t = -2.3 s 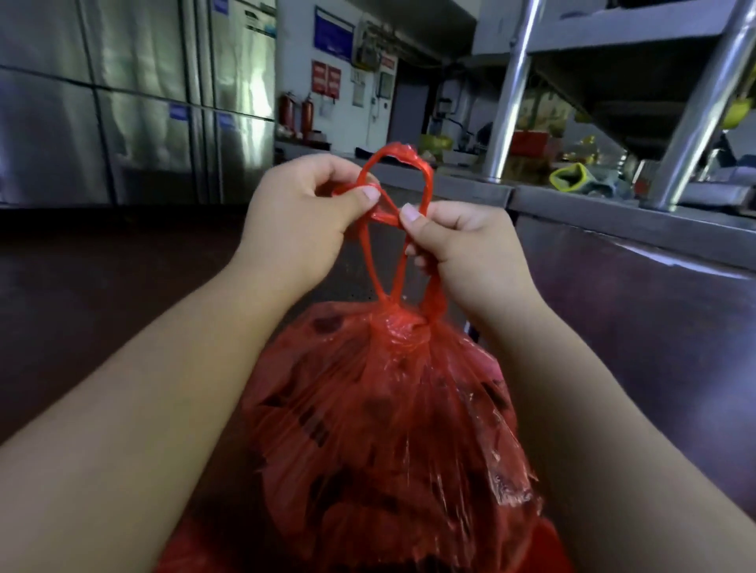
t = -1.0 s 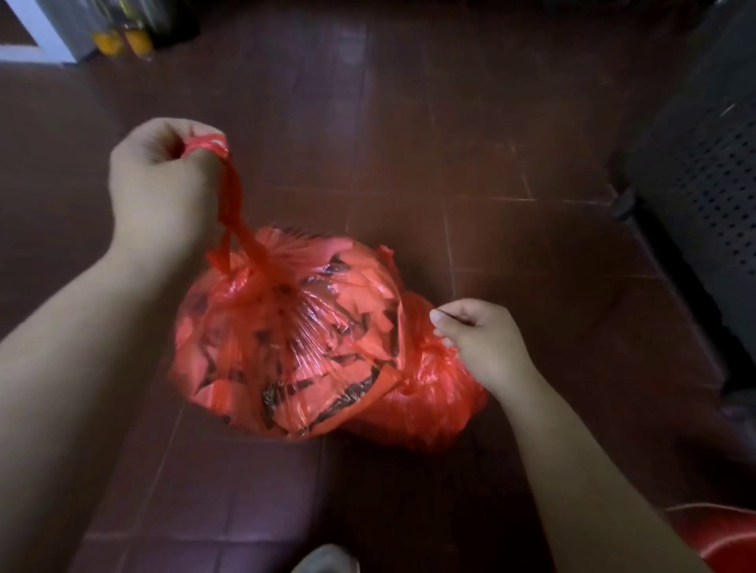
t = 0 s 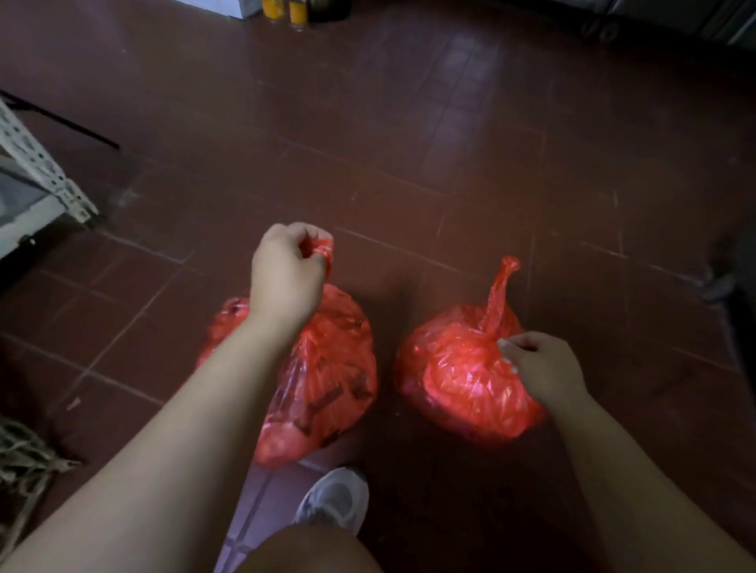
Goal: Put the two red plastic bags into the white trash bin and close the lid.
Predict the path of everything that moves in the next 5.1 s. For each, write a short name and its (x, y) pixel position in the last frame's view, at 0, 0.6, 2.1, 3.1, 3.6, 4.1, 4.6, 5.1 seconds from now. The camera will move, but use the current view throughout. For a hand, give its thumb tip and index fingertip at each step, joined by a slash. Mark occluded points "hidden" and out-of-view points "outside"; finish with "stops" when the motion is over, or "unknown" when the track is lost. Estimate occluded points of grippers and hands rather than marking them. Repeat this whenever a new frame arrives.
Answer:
red plastic bag with dark-patterned scraps: (305, 372) (370, 379) outside outside outside outside outside outside
plain red plastic bag: (470, 373) (470, 373) outside outside outside outside outside outside
left hand: (318, 252)/(335, 244) (384, 324)/(387, 313) outside outside outside outside outside outside
right hand: (498, 342)/(498, 351) (515, 382)/(528, 356) unknown

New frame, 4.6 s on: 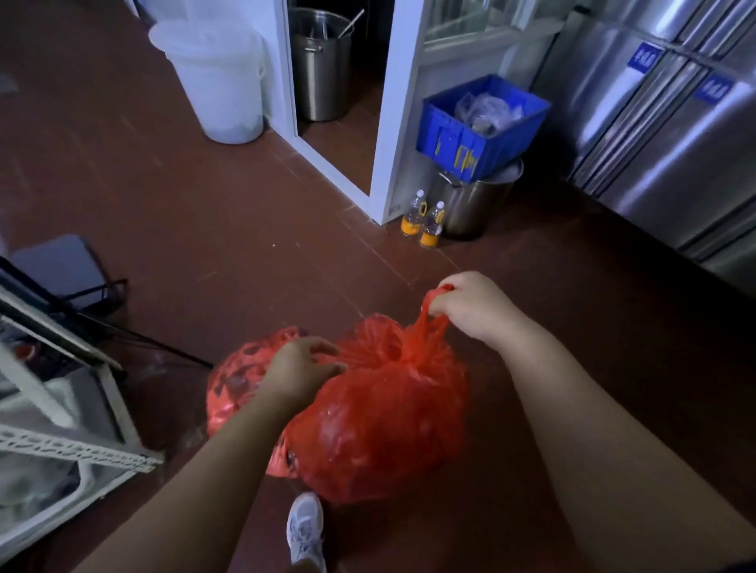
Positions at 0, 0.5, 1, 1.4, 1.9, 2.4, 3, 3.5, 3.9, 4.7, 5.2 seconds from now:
red plastic bag with dark-patterned scraps: (248, 390) (256, 295) (252, 175) (216, 117) (198, 85) (194, 50) (197, 64) (218, 98) (226, 116) (218, 118) (218, 118)
plain red plastic bag: (380, 416) (342, 252) (326, 171) (290, 125) (260, 83) (249, 63) (244, 71) (258, 105) (266, 118) (264, 124) (264, 124)
left hand: (346, 367)/(340, 356) (272, 220)/(273, 218) (251, 110)/(254, 107) (224, 57)/(224, 55) (198, 26)/(199, 25) (192, 5)/(194, 4) (207, 35)/(207, 40) (227, 79)/(227, 83) (233, 97)/(231, 102) (210, 34)/(210, 32) (204, 26)/(206, 26)
right hand: (427, 310)/(435, 317) (343, 191)/(349, 198) (310, 105)/(310, 103) (276, 63)/(275, 61) (246, 30)/(245, 26) (236, 17)/(239, 20) (240, 36)/(239, 37) (253, 79)/(254, 81) (257, 95)/(261, 98) (229, 41)/(228, 40) (223, 33)/(226, 35)

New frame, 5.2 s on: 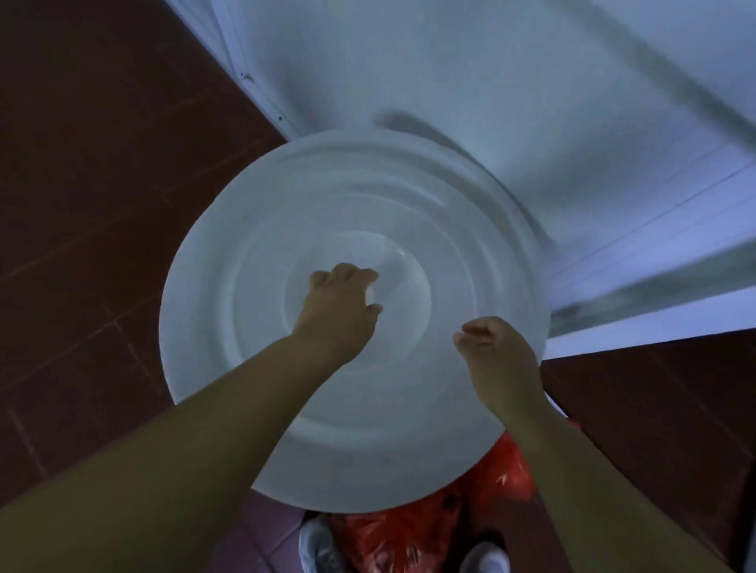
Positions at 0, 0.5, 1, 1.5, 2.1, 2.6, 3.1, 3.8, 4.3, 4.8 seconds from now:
round white trash bin lid: (352, 310) (338, 317) (274, 406) (204, 483) (198, 492) (219, 453) (234, 426) (258, 412) (248, 417) (248, 417)
left hand: (377, 300)/(372, 269) (354, 312)/(360, 284) (255, 422)/(261, 383) (146, 533)/(130, 499) (127, 427)/(139, 388) (162, 442)/(172, 420) (179, 421)/(188, 383) (214, 440)/(221, 390) (210, 511)/(216, 467) outside
right hand: (458, 331)/(462, 324) (479, 340)/(515, 313) (463, 354)/(459, 337) (256, 472)/(254, 435) (186, 493)/(196, 466) (211, 501)/(214, 495) (263, 512)/(260, 463) (252, 499)/(283, 445) (273, 557)/(287, 518) outside

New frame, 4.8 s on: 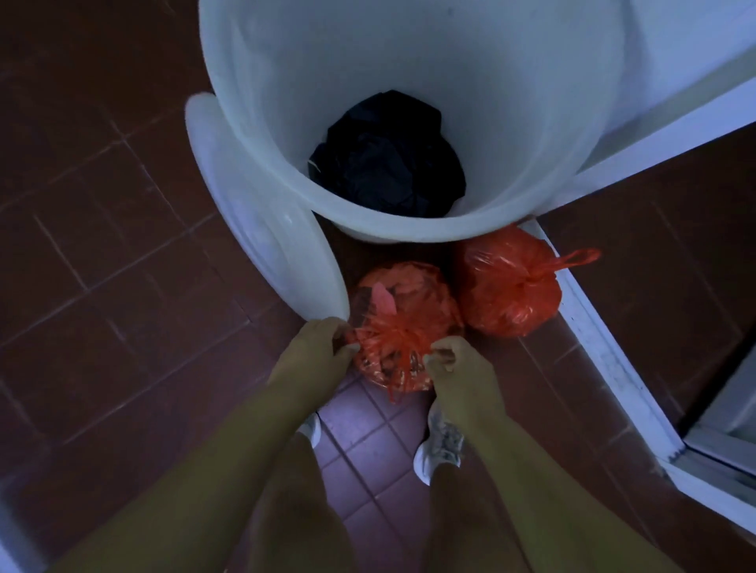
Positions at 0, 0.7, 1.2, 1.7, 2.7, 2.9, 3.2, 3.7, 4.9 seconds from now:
red plastic bag with dark-patterned scraps: (404, 325) (404, 325) (404, 325) (418, 326) (453, 396) (475, 440) (518, 552) outside outside
plain red plastic bag: (508, 281) (508, 281) (508, 281) (508, 281) (558, 345) (593, 383) (673, 458) outside outside
left hand: (355, 345)/(349, 327) (419, 400)/(392, 365) (399, 381)/(395, 372) (403, 323)/(404, 313) (487, 393)/(485, 380) (520, 446)/(517, 429) outside unknown
right hand: (428, 357)/(430, 346) (505, 357)/(507, 344) (488, 330)/(489, 311) (484, 322)/(489, 302) (637, 346)/(624, 331) (700, 400)/(687, 382) outside unknown

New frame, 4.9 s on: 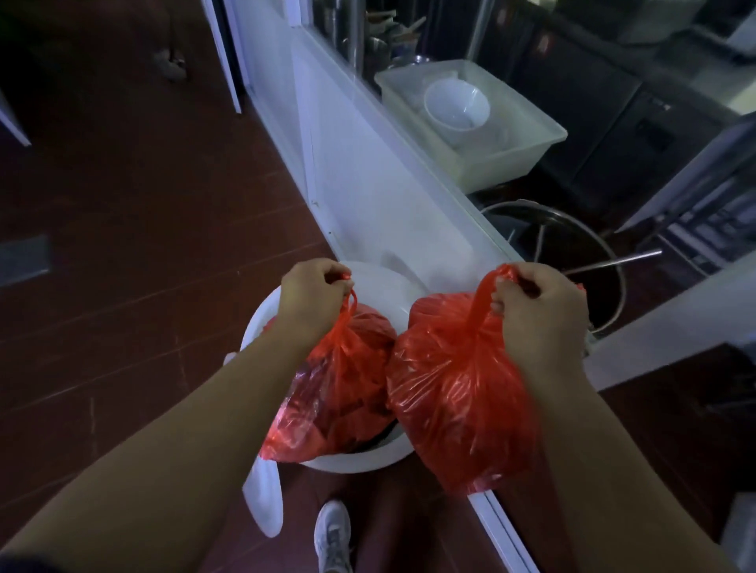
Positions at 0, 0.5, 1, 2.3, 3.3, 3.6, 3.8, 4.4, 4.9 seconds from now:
red plastic bag with dark-patterned scraps: (331, 384) (333, 355) hidden (236, 347) hidden hidden hidden hidden hidden
plain red plastic bag: (463, 396) (414, 361) (341, 359) (319, 388) (319, 388) (319, 388) (319, 388) hidden hidden
round white trash bin lid: (260, 479) (260, 479) (260, 479) (260, 479) (278, 420) (240, 446) (194, 463) (160, 420) (294, 380)
left hand: (347, 282)/(350, 273) (346, 302)/(344, 303) (289, 333)/(293, 334) (146, 472)/(149, 477) (244, 440)/(243, 427) (208, 457)/(207, 443) (161, 475)/(162, 458) (139, 429)/(136, 405) (301, 368)/(296, 350)
right hand: (500, 271)/(494, 261) (449, 272)/(445, 264) (378, 295)/(374, 295) (200, 443)/(203, 442) (240, 476)/(236, 452) (219, 485)/(212, 462) (182, 499)/(173, 477) (177, 437)/(174, 409) (338, 388)/(338, 361)

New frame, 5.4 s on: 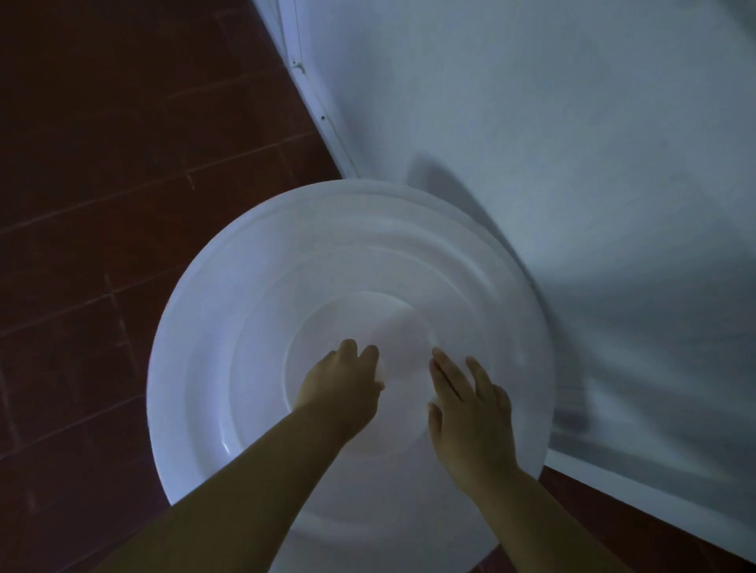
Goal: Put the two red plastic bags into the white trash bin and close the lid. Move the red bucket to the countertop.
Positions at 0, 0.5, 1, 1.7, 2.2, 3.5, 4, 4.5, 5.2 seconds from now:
round white trash bin lid: (352, 378) (357, 356) (361, 358) (343, 376) (343, 376) hidden hidden hidden hidden
left hand: (386, 376)/(374, 344) (388, 343)/(378, 311) (381, 348)/(370, 306) (338, 406)/(340, 351) outside unknown
right hand: (434, 414)/(438, 366) (429, 382)/(437, 334) (425, 378)/(427, 333) (419, 418)/(432, 393) outside unknown

